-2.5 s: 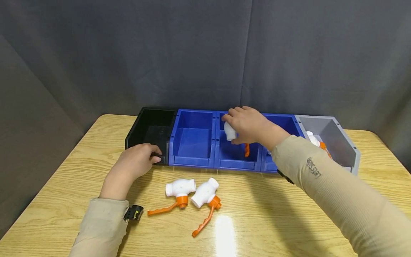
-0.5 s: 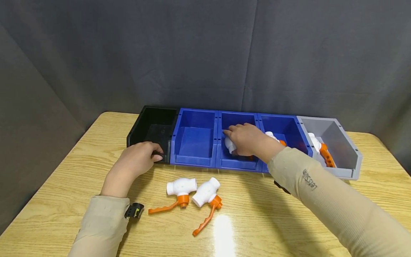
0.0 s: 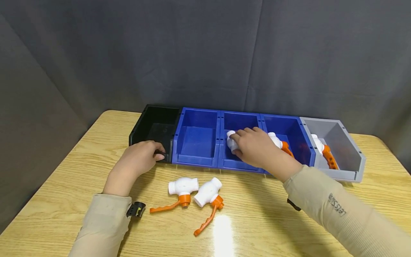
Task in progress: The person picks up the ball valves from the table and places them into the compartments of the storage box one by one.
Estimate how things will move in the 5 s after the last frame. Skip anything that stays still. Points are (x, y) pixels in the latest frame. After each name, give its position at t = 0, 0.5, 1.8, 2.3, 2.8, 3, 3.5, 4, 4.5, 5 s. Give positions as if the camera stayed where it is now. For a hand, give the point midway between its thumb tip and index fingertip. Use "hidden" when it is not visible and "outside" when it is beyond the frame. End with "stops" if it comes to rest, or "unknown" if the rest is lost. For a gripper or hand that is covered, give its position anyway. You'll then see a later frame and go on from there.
right hand: (232, 144) (233, 150) (268, 152) (284, 147) (304, 142) (311, 141) (320, 150) (315, 163) (314, 170) (314, 171)

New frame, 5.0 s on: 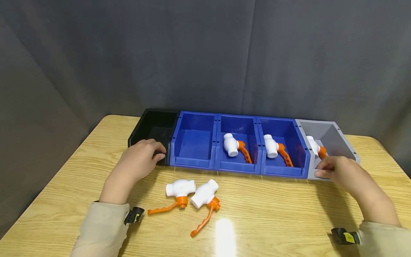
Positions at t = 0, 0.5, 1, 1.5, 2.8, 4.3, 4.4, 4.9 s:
white ball valve with orange handle: (207, 199) (207, 199) (207, 199) (207, 199) (211, 200) (193, 185) (193, 181) (187, 156)
left hand: (168, 153) (171, 149) (193, 163) (208, 187) (213, 200) (197, 182) (196, 178) (191, 159)

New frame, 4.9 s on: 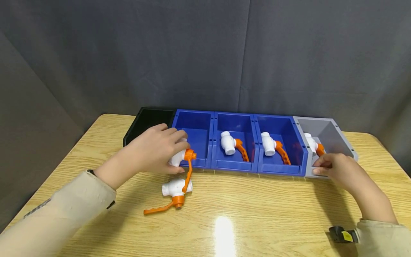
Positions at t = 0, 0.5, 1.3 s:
white ball valve with orange handle: (184, 156) (184, 143) (188, 131)
left hand: (188, 158) (188, 146) (192, 134)

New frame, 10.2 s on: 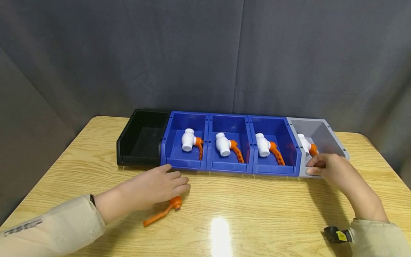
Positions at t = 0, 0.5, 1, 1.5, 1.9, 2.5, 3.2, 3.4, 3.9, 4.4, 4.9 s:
white ball valve with orange handle: (173, 199) (165, 191) (155, 185) (147, 175) (143, 163) (140, 147) (143, 132) (143, 129) (144, 127) (150, 129) (154, 133)
left hand: (180, 187) (170, 184) (159, 177) (152, 168) (148, 155) (144, 140) (147, 128) (146, 126) (148, 124) (152, 127) (155, 131)

